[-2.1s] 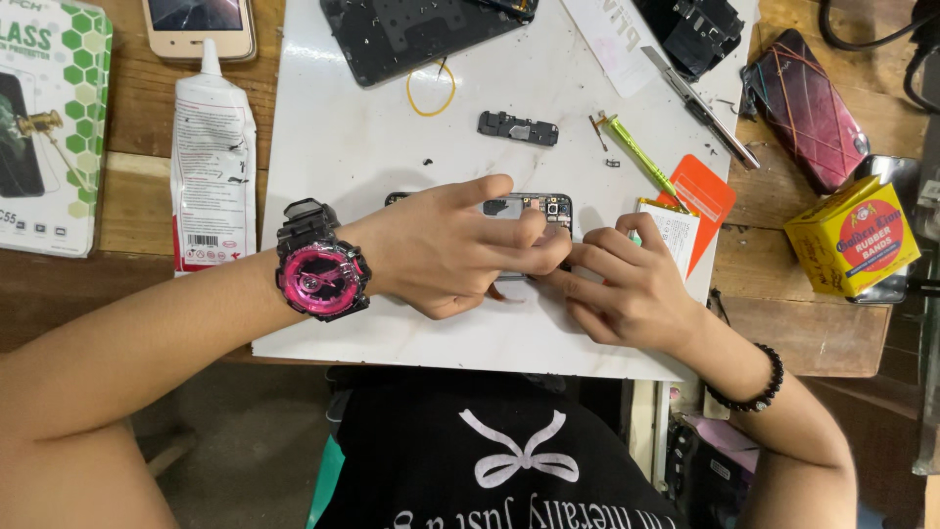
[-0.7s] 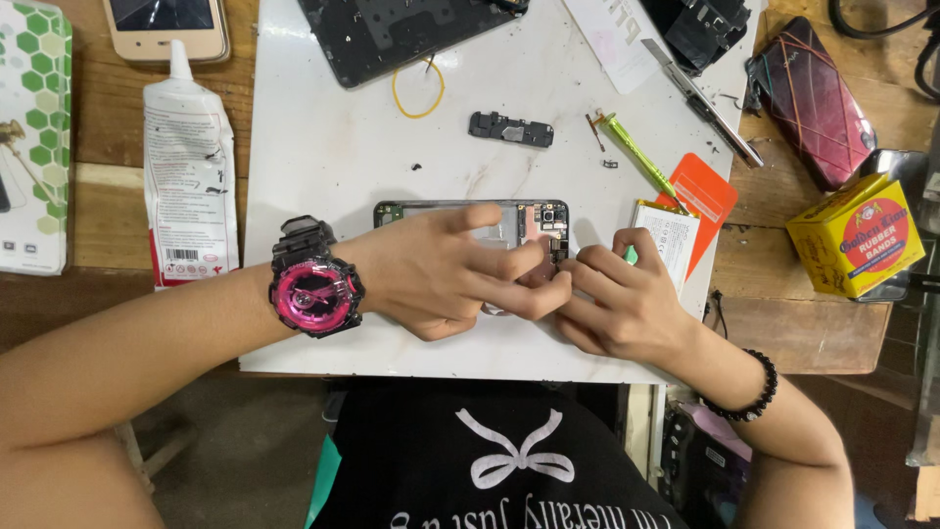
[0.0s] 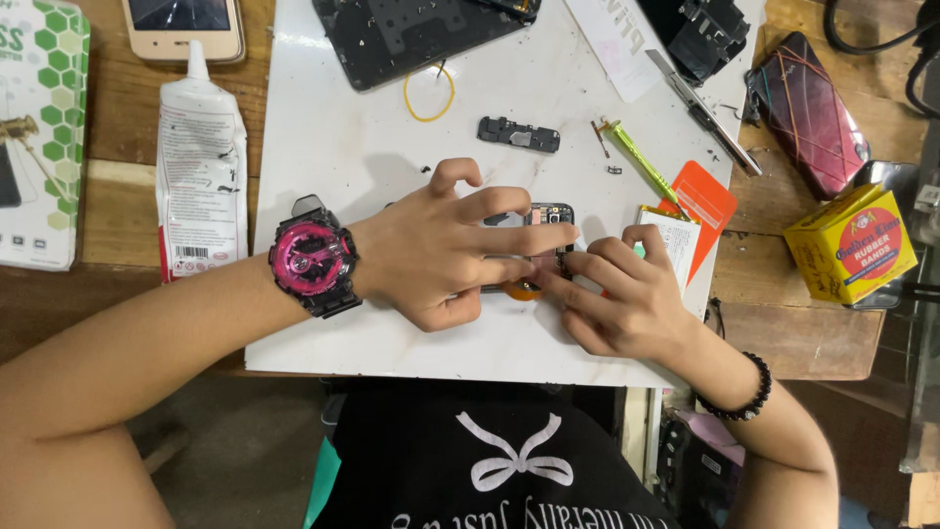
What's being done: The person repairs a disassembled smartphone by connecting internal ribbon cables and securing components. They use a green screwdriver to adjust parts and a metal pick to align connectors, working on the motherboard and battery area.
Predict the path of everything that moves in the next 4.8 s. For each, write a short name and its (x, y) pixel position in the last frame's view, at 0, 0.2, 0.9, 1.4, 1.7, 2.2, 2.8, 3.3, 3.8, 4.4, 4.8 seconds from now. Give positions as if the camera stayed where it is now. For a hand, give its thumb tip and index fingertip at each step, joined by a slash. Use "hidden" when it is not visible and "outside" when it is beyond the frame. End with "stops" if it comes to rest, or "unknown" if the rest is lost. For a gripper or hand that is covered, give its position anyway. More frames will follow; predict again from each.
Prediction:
orange ribbon cable: (519, 291) (512, 286) (495, 265) (494, 265) (490, 264) (487, 262) (482, 261) (484, 260) (465, 260) (459, 259) (458, 256)
left hand: (471, 284)/(511, 268) (475, 297)/(500, 292) (461, 293)/(463, 290) (445, 279)/(453, 288) (438, 276)/(443, 289) (440, 275)/(444, 288) (438, 274)/(440, 289) (442, 272)/(439, 287) (417, 272)/(414, 281) (396, 273)/(404, 275) (377, 285)/(403, 254)
right hand: (568, 308)/(545, 276) (557, 311)/(549, 283) (562, 293)/(542, 270) (562, 298)/(539, 271) (557, 297)/(541, 272) (532, 309)/(512, 258) (523, 314)/(504, 260) (513, 306)/(485, 259) (499, 315)/(477, 257) (478, 316)/(444, 253) (469, 312)/(435, 255)

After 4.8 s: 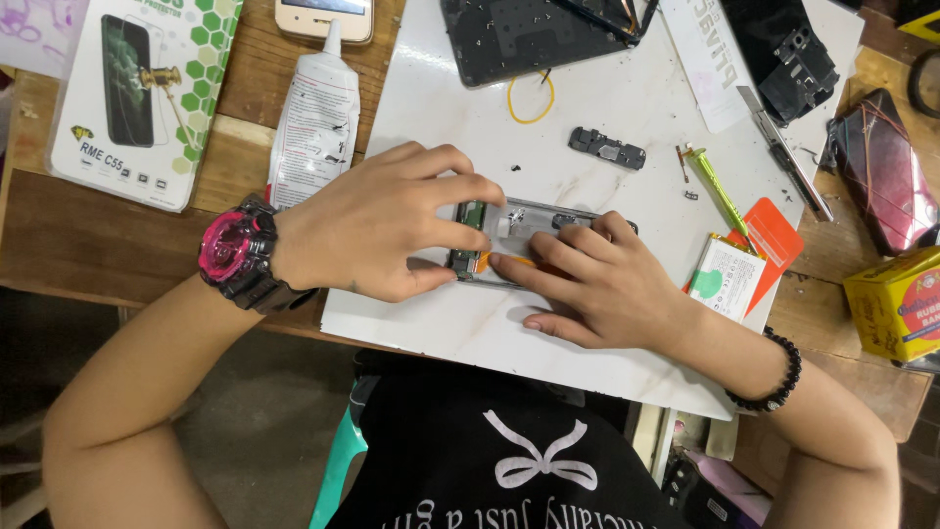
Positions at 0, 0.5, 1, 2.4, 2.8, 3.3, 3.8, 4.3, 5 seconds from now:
left hand: (442, 280)/(473, 254) (444, 286)/(464, 268) (445, 285)/(462, 272) (450, 283)/(442, 273) (448, 290)/(447, 274) (448, 293)/(453, 274) (452, 293)/(462, 273) (450, 287)/(454, 271) (458, 289)/(445, 268)
right hand: (523, 321)/(499, 260) (516, 321)/(485, 263) (514, 332)/(484, 271) (513, 332)/(486, 276) (511, 336)/(481, 275) (511, 329)/(484, 277) (510, 327)/(486, 273) (513, 318)/(487, 273) (520, 307)/(497, 273)

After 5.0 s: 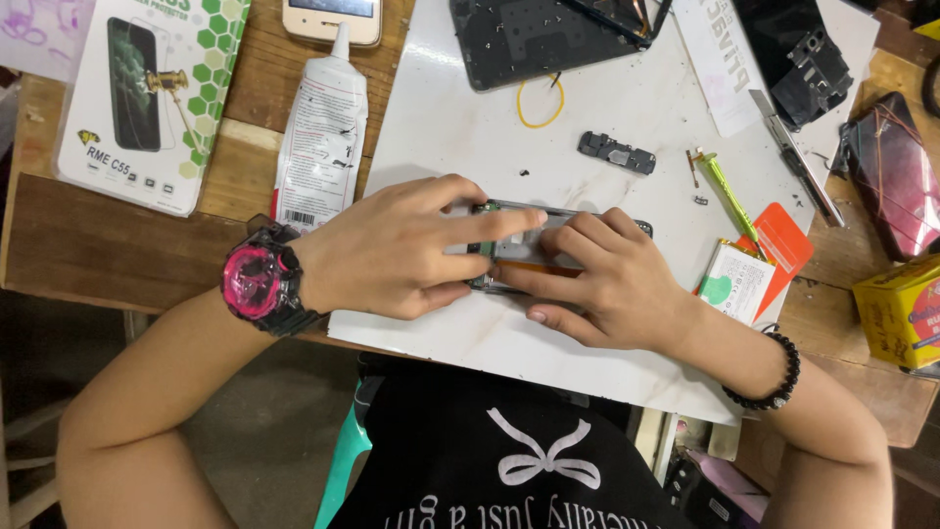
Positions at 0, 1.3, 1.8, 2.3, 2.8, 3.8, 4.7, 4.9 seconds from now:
opened smartphone chassis: (560, 251) (569, 249) (577, 252) (576, 257) stops
orange ribbon cable: (543, 269) hidden hidden (563, 273) (569, 277) stops
left hand: (465, 292)/(453, 271) (480, 295)/(479, 257) (486, 297)/(498, 262) (496, 322)/(529, 282) (510, 328)/(560, 286) (517, 310)/(548, 278) (525, 319)/(549, 281) (529, 321)/(549, 283)
right hand: (528, 311)/(505, 276) (507, 269)/(534, 228) (513, 269)/(533, 208) (629, 279)/(604, 247) (630, 320)/(645, 211) (624, 318)/(641, 219) (620, 318)/(630, 235) (621, 317)/(629, 236)

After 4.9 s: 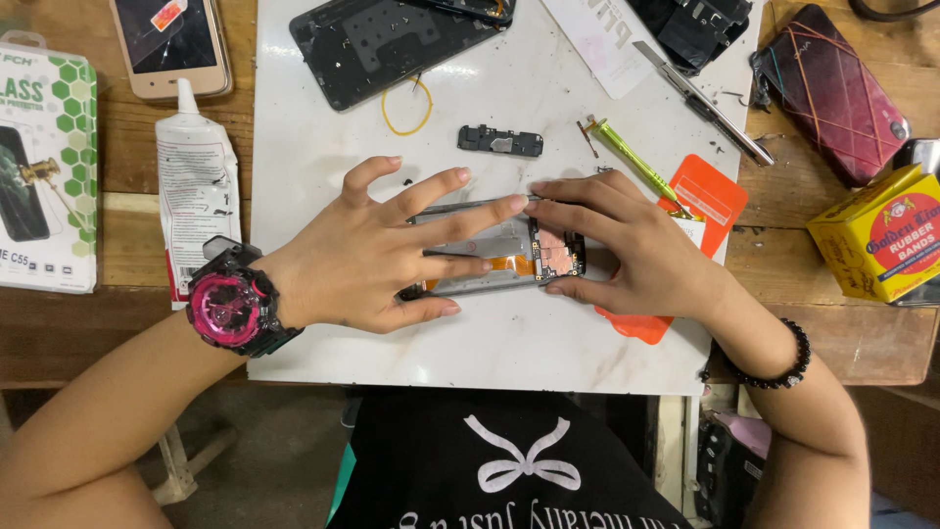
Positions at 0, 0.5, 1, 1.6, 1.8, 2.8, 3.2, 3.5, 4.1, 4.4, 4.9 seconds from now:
orange ribbon cable: (492, 264) (498, 263) (517, 263) (526, 264) (528, 263) (489, 258) (479, 256) (477, 258) stops
left hand: (458, 315)/(476, 273) (464, 309)/(486, 270) (474, 308)/(503, 270) (487, 308)/(510, 269) (486, 309)/(509, 265) (452, 308)/(475, 262) (437, 308)/(462, 262) (419, 314)/(434, 268) (433, 323)/(438, 265) (446, 330)/(474, 265) (436, 329)/(450, 267)
right hand: (550, 292)/(531, 210) (553, 291)/(534, 210) (553, 292)/(540, 210) (553, 290)/(543, 212) (553, 287)/(541, 213) (553, 283)/(530, 234) (555, 277)/(518, 261) (555, 281)/(525, 260) (549, 278)/(499, 254) stops

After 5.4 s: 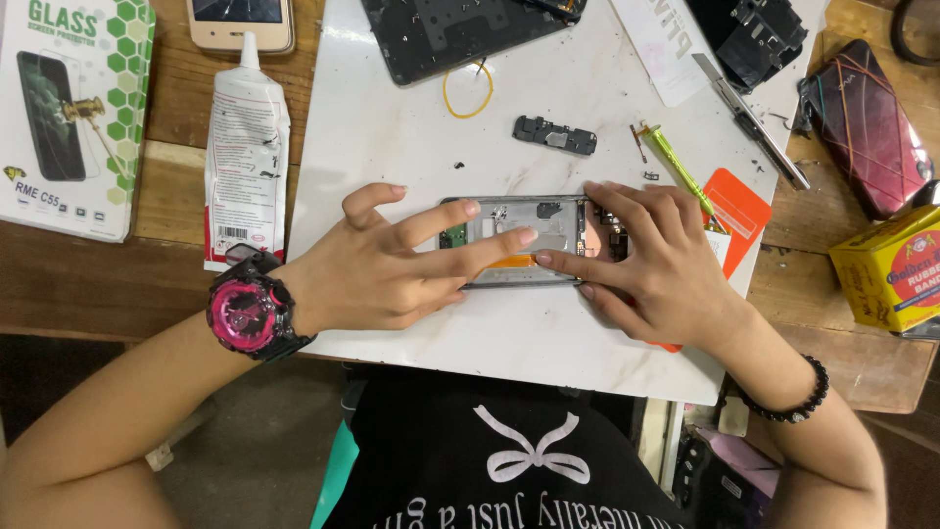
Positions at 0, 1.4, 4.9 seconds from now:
black motherboard cover: (762, 46) (762, 46) (786, 64)
left hand: (468, 284)/(507, 255) (467, 369)/(457, 352) (469, 462)/(530, 453)
right hand: (585, 287)/(541, 255) (637, 183)/(631, 156) (765, 95)/(833, 14)

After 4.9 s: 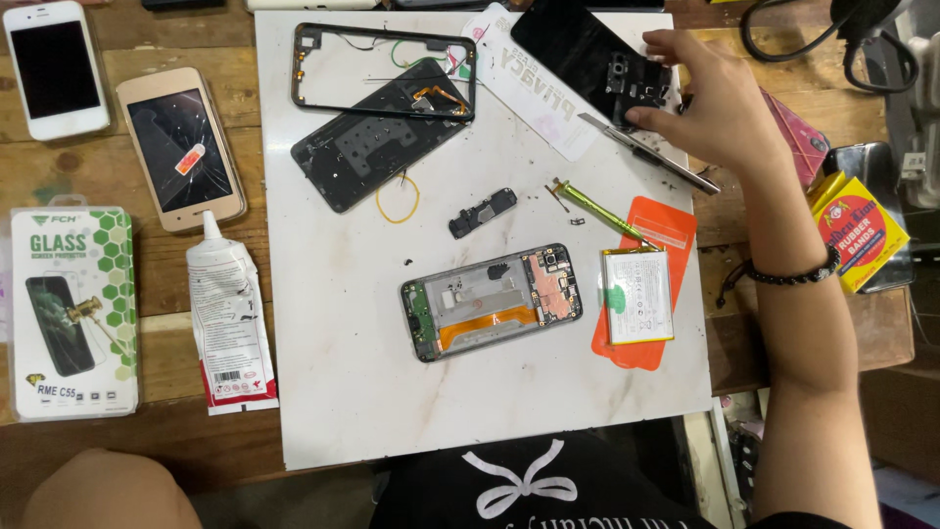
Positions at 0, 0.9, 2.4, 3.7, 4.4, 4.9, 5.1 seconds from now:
opened smartphone chassis: (492, 301) (484, 300) (477, 306) (476, 297) stops
black motherboard cover: (636, 88) (600, 203) (603, 148) stops
white phone battery with green sticker: (637, 295) (637, 295) (637, 295) (642, 280) (689, 283) (648, 291) (633, 297)
orange plastic card: (649, 276) (649, 276) (649, 276) (610, 258) (616, 260) (604, 257) (604, 256)
left hand: (431, 521)/(475, 497) (441, 365)/(455, 280) (431, 366)/(432, 273) (431, 359)/(428, 273) (439, 362)/(452, 298) (451, 370)/(469, 315) (446, 362)/(469, 295)
right hand: (633, 115)/(656, 42) (629, 207)/(621, 156) (631, 262)/(632, 211) (643, 284)/(635, 250) (681, 291)/(651, 263) (629, 296)/(591, 259) (614, 302)/(576, 265)

